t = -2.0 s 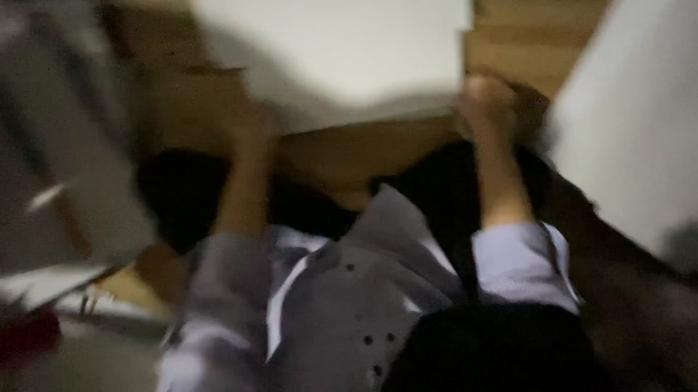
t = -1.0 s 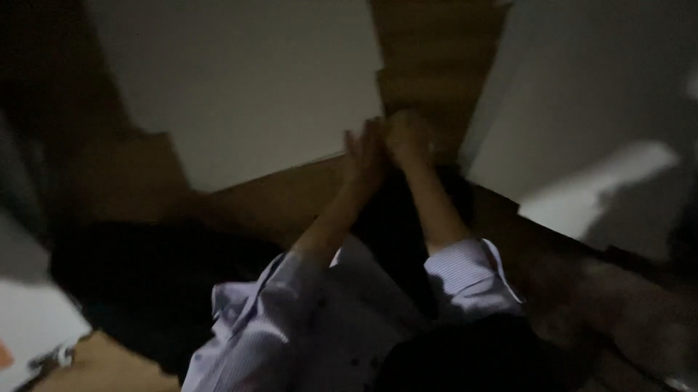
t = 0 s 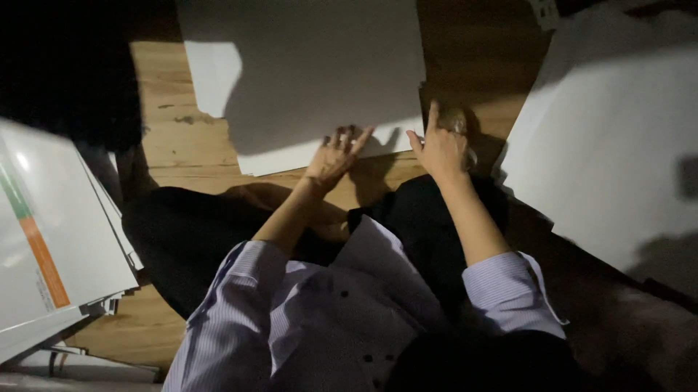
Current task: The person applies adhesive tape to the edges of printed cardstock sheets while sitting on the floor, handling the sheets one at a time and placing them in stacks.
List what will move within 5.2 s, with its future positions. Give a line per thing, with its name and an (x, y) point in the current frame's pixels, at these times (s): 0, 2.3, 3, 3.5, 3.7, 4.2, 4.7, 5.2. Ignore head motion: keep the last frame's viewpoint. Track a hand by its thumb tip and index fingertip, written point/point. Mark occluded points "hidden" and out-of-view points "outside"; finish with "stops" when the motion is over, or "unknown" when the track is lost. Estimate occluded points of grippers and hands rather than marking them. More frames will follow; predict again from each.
roll of white adhesive tape: (461, 136) (322, 203) (313, 209) (307, 211) (307, 210) (359, 195) (496, 173) (497, 172)
printed die-cut cardstock sheet: (311, 60) (62, 220) (89, 245) stops
left hand: (350, 148)/(372, 130) (7, 320)/(6, 359) (272, 190)/(266, 188) (285, 181)/(273, 178) (293, 188)/(272, 178) (282, 176)/(280, 174) (299, 193)/(275, 180) (301, 188)/(280, 181)
right hand: (411, 134)/(438, 105) (304, 184)/(305, 185) (292, 187)/(301, 190) (303, 174)/(310, 179) (306, 173)/(309, 182) (327, 185)/(339, 176) (472, 163)/(475, 165) (475, 152)/(477, 161)

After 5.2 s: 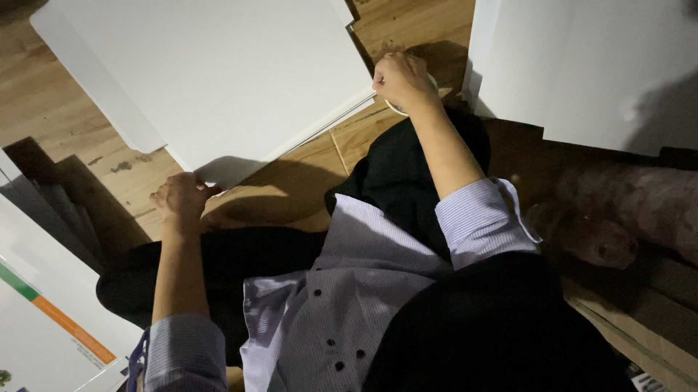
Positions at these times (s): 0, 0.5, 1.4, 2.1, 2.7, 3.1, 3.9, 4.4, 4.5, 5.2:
roll of white adhesive tape: (410, 95) (409, 98) (400, 87) (390, 103) (388, 89) (399, 95) (362, 123) (351, 134) (349, 137) (369, 109)
printed die-cut cardstock sheet: (213, 60) (213, 60) (213, 60) (213, 60) (213, 60) (213, 60) (213, 60) (213, 60) (213, 60) (150, 38)
left hand: (222, 188)/(198, 188) (223, 192)/(202, 188) (262, 181)/(207, 179) (346, 146)/(342, 103) (351, 121)/(334, 91) (351, 130)/(339, 100) (228, 142)/(165, 129) (184, 168)/(171, 172) (186, 167)/(159, 176) (136, 173)/(147, 182)
right hand: (378, 82)/(384, 90) (379, 83)/(383, 93) (358, 86)/(352, 92) (347, 99)/(345, 100) (343, 90)/(344, 95) (351, 90)/(354, 83) (329, 100)/(349, 96) (313, 122)/(347, 119) (310, 123)/(345, 121) (294, 108)/(326, 76)

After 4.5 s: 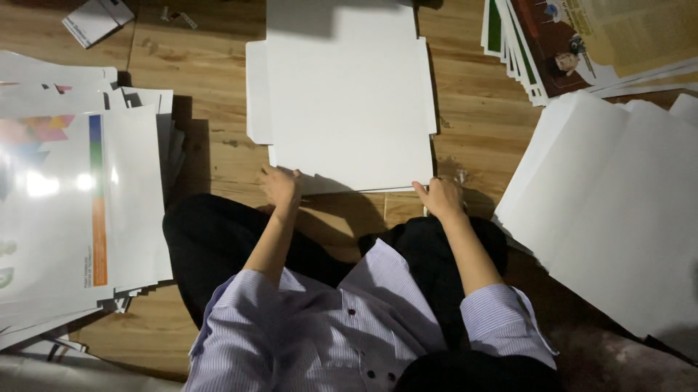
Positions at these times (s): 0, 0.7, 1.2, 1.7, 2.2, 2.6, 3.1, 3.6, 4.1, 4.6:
roll of white adhesive tape: (432, 205) (465, 188) (370, 168) (458, 131) (400, 191) (411, 200) (409, 214) (407, 219) (409, 219) (397, 218)
printed die-cut cardstock sheet: (344, 89) (341, 92) (332, 88) (314, 12) outside (74, 198) (69, 200) stops
left hand: (298, 174)/(275, 170) (274, 158)/(272, 168) (242, 152)/(263, 160) (230, 153)/(235, 140) (5, 272)/(14, 292) (45, 281)/(31, 314) (226, 172)/(188, 147) (287, 197)/(278, 184) (288, 194)/(279, 183) (288, 182)/(279, 174)
right hand: (412, 182)/(432, 194) (418, 165)/(442, 158) (351, 162)/(352, 162) (493, 77)/(511, 94) (409, 160)/(404, 167) (415, 179)/(412, 177) (406, 196)/(411, 191) (394, 208)/(397, 197) (394, 205)/(398, 203) (381, 215)/(384, 202)

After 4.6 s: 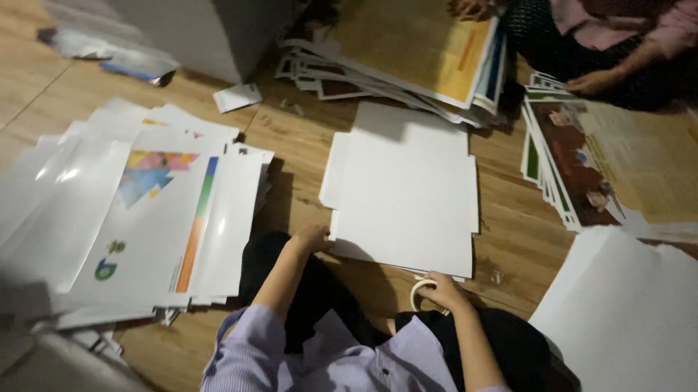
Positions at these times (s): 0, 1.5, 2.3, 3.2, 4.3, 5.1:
right hand: (416, 291)/(419, 280) (429, 279)/(428, 275) (422, 273)/(425, 279) (424, 273)/(431, 279) (427, 272)/(433, 274) (431, 274)/(436, 279)

